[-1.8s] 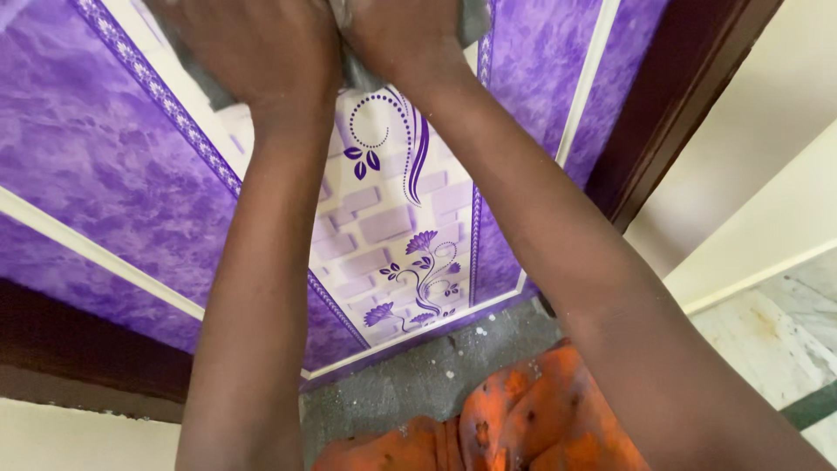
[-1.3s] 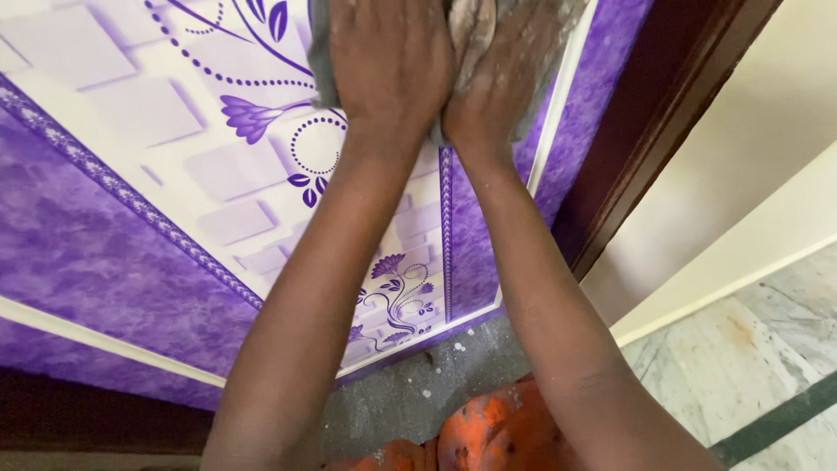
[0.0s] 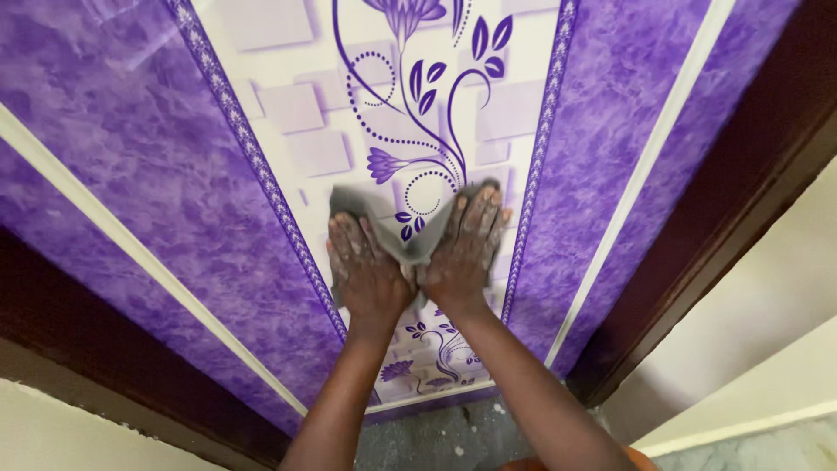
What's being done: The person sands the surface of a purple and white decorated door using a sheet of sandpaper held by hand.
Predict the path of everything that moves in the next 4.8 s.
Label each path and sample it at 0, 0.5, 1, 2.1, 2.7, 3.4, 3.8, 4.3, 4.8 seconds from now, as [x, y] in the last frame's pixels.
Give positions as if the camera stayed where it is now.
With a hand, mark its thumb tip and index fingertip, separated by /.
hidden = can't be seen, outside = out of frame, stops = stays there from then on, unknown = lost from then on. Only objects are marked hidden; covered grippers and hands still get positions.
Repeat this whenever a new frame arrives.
gray cloth-like sanding sheet: [416, 249] [441, 199] [468, 145] [533, 221] [191, 238] [267, 266] [406, 273] [444, 282] [426, 36]

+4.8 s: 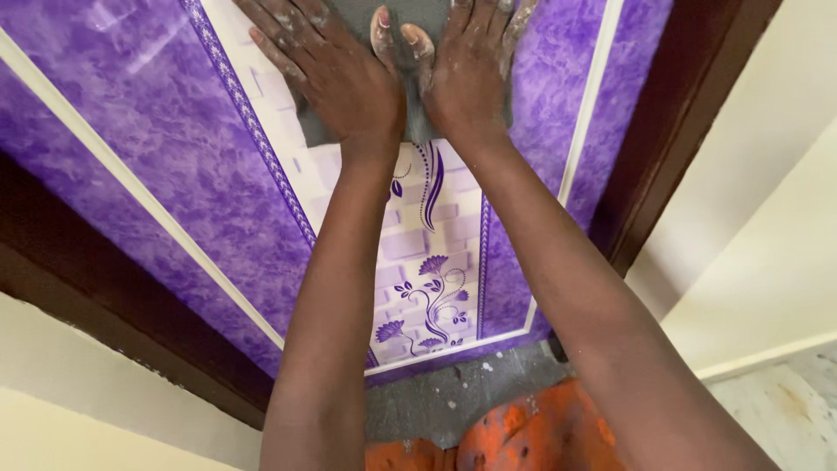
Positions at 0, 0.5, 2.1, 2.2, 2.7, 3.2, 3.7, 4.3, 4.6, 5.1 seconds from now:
gray cloth-like sanding sheet: [405, 39] [404, 205] [403, 167] [389, 184] [457, 259] [604, 162] [538, 190] [213, 223] [144, 243] [279, 240]
left hand: [375, 4]/outside [401, 204]/[322, 204] [383, 151]/[302, 147] [390, 176]/[305, 177] [450, 256]/[397, 241] [594, 168]/[569, 125] [523, 194]/[495, 152] [200, 227]/[87, 250] [131, 251]/[36, 270] [276, 240]/[187, 250]
right hand: [409, 34]/outside [428, 213]/[483, 168] [422, 153]/[446, 138] [428, 193]/[477, 163] [458, 251]/[515, 219] [608, 160]/[674, 124] [523, 183]/[576, 141] [206, 206]/[200, 126] [133, 238]/[106, 160] [276, 239]/[261, 176]

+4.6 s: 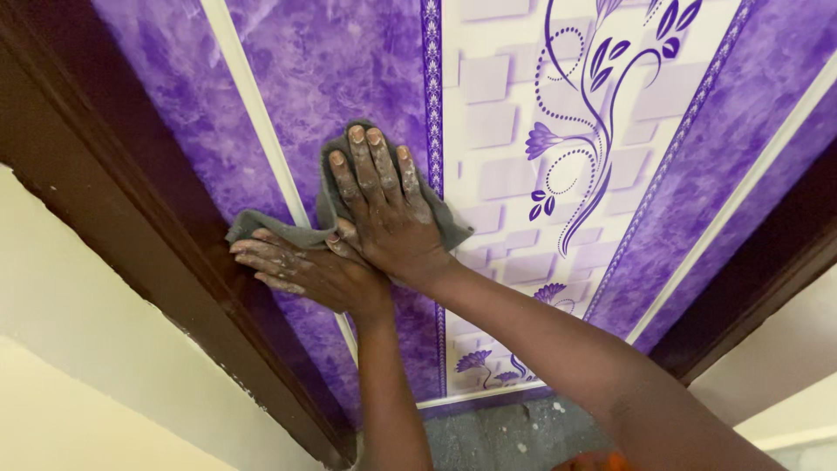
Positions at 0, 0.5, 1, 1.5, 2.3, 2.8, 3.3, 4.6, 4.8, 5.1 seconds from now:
gray cloth-like sanding sheet: [340, 222] [429, 232] [538, 255] [588, 266] [475, 278] [610, 234] [585, 237] [623, 246] [566, 237] [446, 293]
left hand: [326, 229]/[252, 237] [422, 233]/[352, 234] [525, 262]/[497, 233] [582, 273]/[542, 242] [449, 227]/[385, 216] [593, 253]/[549, 215] [562, 246]/[499, 223] [609, 265]/[559, 225] [545, 236]/[478, 211] [428, 215]/[345, 230]
right hand: [337, 217]/[340, 153] [428, 231]/[432, 176] [535, 255]/[568, 216] [614, 263]/[650, 231] [498, 310]/[511, 260] [675, 230]/[675, 203] [642, 246]/[658, 203] [676, 225]/[688, 201] [620, 247]/[632, 217] [486, 331]/[494, 291]

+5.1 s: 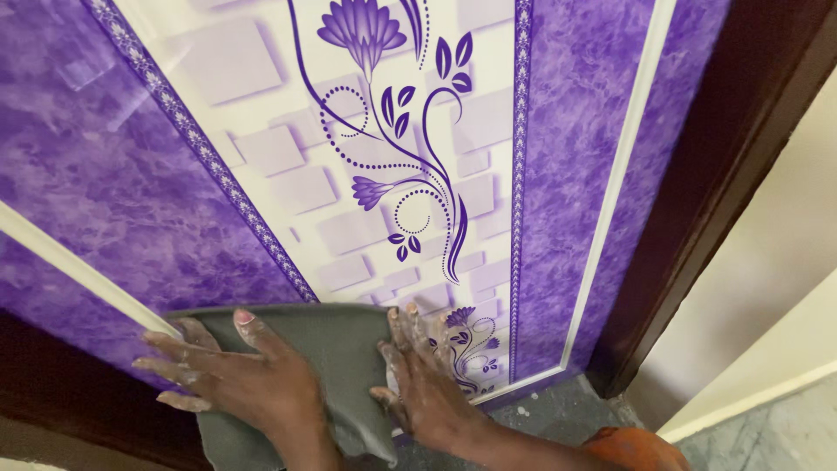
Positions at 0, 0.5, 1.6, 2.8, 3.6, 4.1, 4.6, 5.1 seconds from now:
gray cloth-like sanding sheet: [307, 369] [388, 289] [319, 362] [500, 265] [290, 389] [437, 276] [529, 282] [332, 340]
left hand: [238, 303]/[139, 343] [346, 291]/[251, 297] [261, 303]/[158, 334] [493, 297]/[412, 261] [228, 323]/[131, 350] [407, 299]/[319, 281] [524, 305]/[459, 260] [285, 304]/[190, 312]
right hand: [382, 385]/[386, 336] [444, 299]/[464, 262] [390, 377]/[405, 317] [555, 236]/[585, 188] [370, 410]/[373, 353] [509, 268]/[517, 233] [572, 237]/[579, 206] [415, 343]/[426, 292]

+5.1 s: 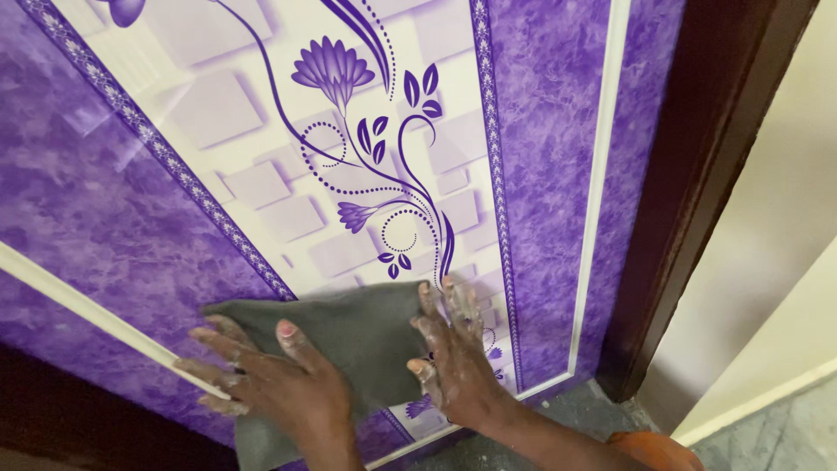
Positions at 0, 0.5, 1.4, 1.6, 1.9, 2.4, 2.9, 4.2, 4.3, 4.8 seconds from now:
gray cloth-like sanding sheet: [333, 353] [333, 345] [499, 277] [436, 293] [344, 323] [339, 334] [420, 289] [410, 282] [392, 291] [394, 305]
left hand: [288, 320]/[200, 331] [273, 321]/[185, 338] [485, 301]/[418, 268] [417, 295]/[342, 274] [300, 304]/[206, 318] [290, 312]/[199, 327] [382, 309]/[299, 300] [388, 300]/[311, 280] [370, 302]/[294, 283] [363, 306]/[298, 286]
right hand: [415, 354]/[424, 304] [415, 361]/[418, 312] [554, 248]/[564, 210] [501, 278]/[501, 241] [427, 340]/[437, 286] [428, 342]/[434, 290] [494, 277]/[495, 241] [466, 283]/[473, 236] [454, 296]/[456, 249] [452, 297]/[471, 245]

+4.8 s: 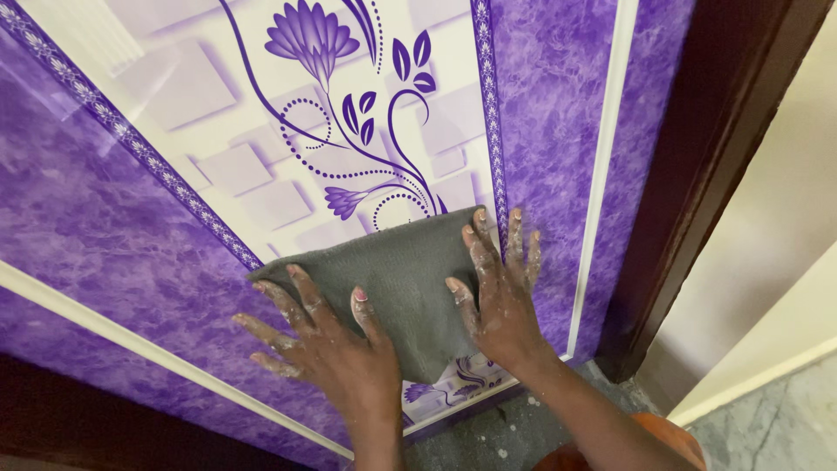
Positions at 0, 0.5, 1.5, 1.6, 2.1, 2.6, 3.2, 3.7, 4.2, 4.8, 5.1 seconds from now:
gray cloth-like sanding sheet: [390, 290] [478, 256] [437, 237] [425, 231] [431, 51] [582, 9] [546, 151] [298, 133] [47, 205] [118, 298] [206, 316]
left hand: [357, 292]/[289, 272] [465, 291]/[419, 253] [436, 260]/[360, 236] [429, 228]/[341, 214] [431, 27]/outside outside [554, 144]/[553, 81] [272, 102]/[172, 69] [2, 206]/outside [120, 279]/[9, 312] [212, 309]/[108, 324]
right hand: [450, 281]/[469, 227] [526, 223]/[540, 180] [457, 229]/[508, 170] [441, 213]/[499, 152] [430, 38]/outside outside [557, 158]/[603, 113] [313, 116]/[331, 53] [33, 197]/[20, 134] [116, 310]/[75, 245] [214, 316]/[170, 273]

